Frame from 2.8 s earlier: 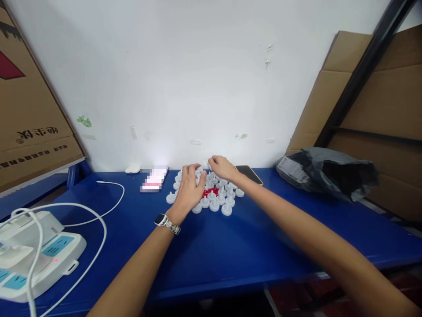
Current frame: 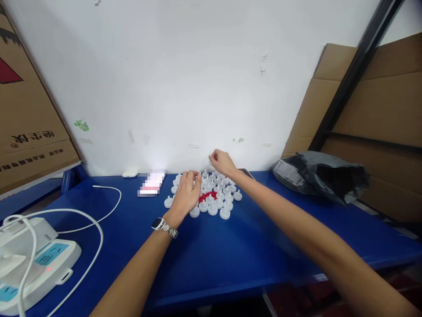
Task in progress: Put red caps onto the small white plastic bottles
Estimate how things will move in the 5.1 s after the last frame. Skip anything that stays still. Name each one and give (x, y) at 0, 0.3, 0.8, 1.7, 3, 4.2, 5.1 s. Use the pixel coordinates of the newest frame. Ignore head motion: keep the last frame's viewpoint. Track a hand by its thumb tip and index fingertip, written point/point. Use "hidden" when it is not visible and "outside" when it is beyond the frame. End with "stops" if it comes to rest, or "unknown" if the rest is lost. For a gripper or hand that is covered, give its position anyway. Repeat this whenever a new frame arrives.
left hand: (200, 175)/(201, 177) (209, 175)/(210, 176) (201, 172)/(201, 177) (200, 173)/(198, 176) (212, 176)/(213, 180) (208, 173)/(211, 177) (214, 179)/(213, 182)
right hand: (211, 158)/(212, 161) (211, 172)/(213, 183) (218, 173)/(220, 185) (213, 164)/(212, 165) (211, 178)/(213, 186) (211, 178)/(210, 178) (220, 171)/(223, 171)

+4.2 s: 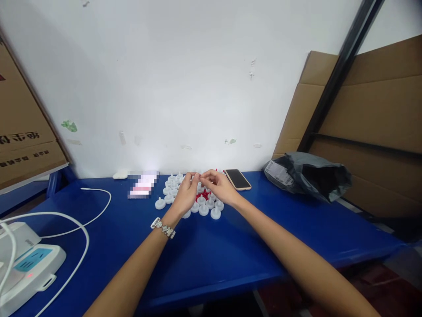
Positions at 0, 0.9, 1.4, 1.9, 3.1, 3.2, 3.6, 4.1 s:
left hand: (199, 174)/(201, 178) (205, 180)/(204, 183) (201, 176)/(199, 173) (201, 176)/(202, 182) (191, 173)/(193, 179) (194, 173)/(197, 179) (203, 168)/(204, 169) (206, 181)/(206, 186)
right hand: (201, 179)/(201, 179) (212, 172)/(215, 172) (208, 165)/(208, 176) (207, 175)/(207, 187) (205, 179)/(203, 186) (207, 175)/(203, 180) (216, 163)/(215, 164) (213, 172)/(214, 171)

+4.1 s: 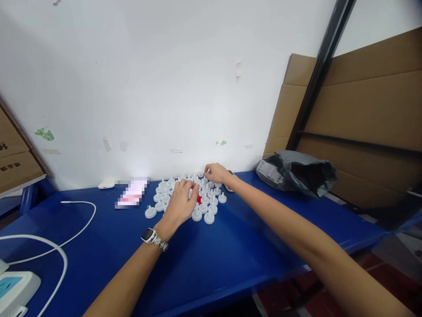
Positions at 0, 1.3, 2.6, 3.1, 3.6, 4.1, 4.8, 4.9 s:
white plastic nozzle bottle top: hidden hidden hidden hidden hidden (176, 182) (219, 176) (221, 177)
left hand: (198, 185)/(198, 191) (182, 179)/(183, 186) (204, 182)/(205, 188) (197, 179)/(198, 179) (188, 180)/(189, 185) (173, 175)/(180, 182) (208, 175)/(207, 173) (210, 176)/(210, 177)
right hand: (205, 175)/(206, 174) (197, 184)/(201, 196) (218, 178)/(218, 178) (201, 175)/(204, 177) (190, 179)/(195, 190) (200, 177)/(204, 187) (220, 173)/(220, 174) (223, 176)/(222, 178)

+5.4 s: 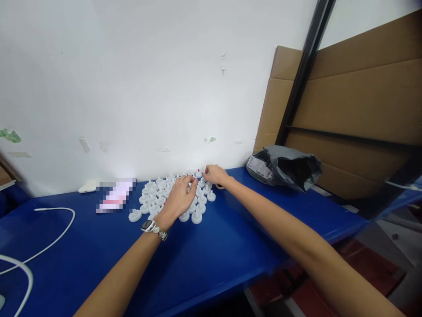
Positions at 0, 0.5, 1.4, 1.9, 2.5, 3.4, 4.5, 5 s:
left hand: (197, 181)/(198, 185) (180, 178)/(182, 180) (173, 181)/(175, 191) (157, 179)/(161, 187) (188, 178)/(187, 175) (192, 181)/(193, 185) (171, 178)/(172, 177) (173, 181)/(178, 179)
right hand: (205, 175)/(207, 174) (181, 175)/(186, 184) (178, 183)/(182, 194) (188, 175)/(191, 187) (193, 171)/(194, 175) (205, 169)/(208, 169) (186, 177)/(188, 190) (183, 178)/(182, 184)

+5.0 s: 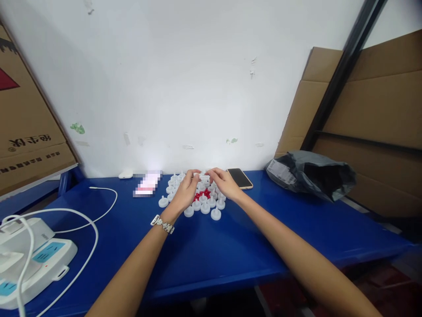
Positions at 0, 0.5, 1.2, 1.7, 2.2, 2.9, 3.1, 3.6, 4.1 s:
white plastic nozzle bottle top: hidden hidden hidden hidden hidden (193, 193) (197, 210) (199, 215) (197, 215)
white plastic nozzle bottle top: (216, 214) (216, 214) (216, 214) (216, 214) (216, 214) (216, 214) (216, 214) (215, 214) (213, 205)
white plastic nozzle bottle top: (204, 179) (223, 168) hidden hidden hidden hidden hidden hidden hidden
left hand: (199, 175)/(202, 174) (214, 169)/(212, 171) (209, 178)/(208, 181) (199, 172)/(199, 173) (199, 170)/(201, 180) (201, 196)/(195, 191) (202, 212)/(200, 205) (201, 218)/(201, 207) (195, 200)/(195, 196)
right hand: (208, 173)/(205, 179) (226, 166)/(225, 166) (217, 168)/(220, 168) (200, 173)/(201, 187) (205, 170)/(206, 184) (208, 186)/(201, 185) (212, 197)/(205, 197) (214, 211)/(213, 210) (211, 200)/(210, 199)

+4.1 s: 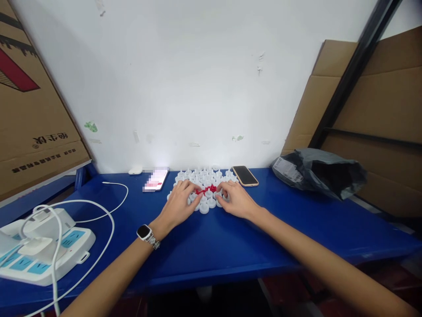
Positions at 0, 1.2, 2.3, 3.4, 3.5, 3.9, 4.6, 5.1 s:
white plastic nozzle bottle top: hidden (195, 204) (201, 190) hidden hidden (213, 208) (214, 211) (214, 211)
small red cap: hidden hidden (208, 188) hidden hidden hidden (215, 205) (215, 205)
white plastic nozzle bottle top: hidden hidden hidden hidden hidden (189, 197) (196, 193) (197, 192)
left hand: (202, 194)/(202, 191) (204, 208)/(199, 204) (203, 192)/(204, 193) (205, 191)/(206, 199) (206, 190)/(205, 199) (201, 193)/(200, 193) (195, 188)/(196, 190) (198, 187)/(200, 194)
right hand: (217, 196)/(217, 194) (203, 194)/(206, 195) (210, 187)/(212, 186) (205, 193)/(206, 195) (205, 192)/(207, 194) (213, 202)/(216, 201) (207, 197)/(208, 194) (205, 186)/(206, 186)

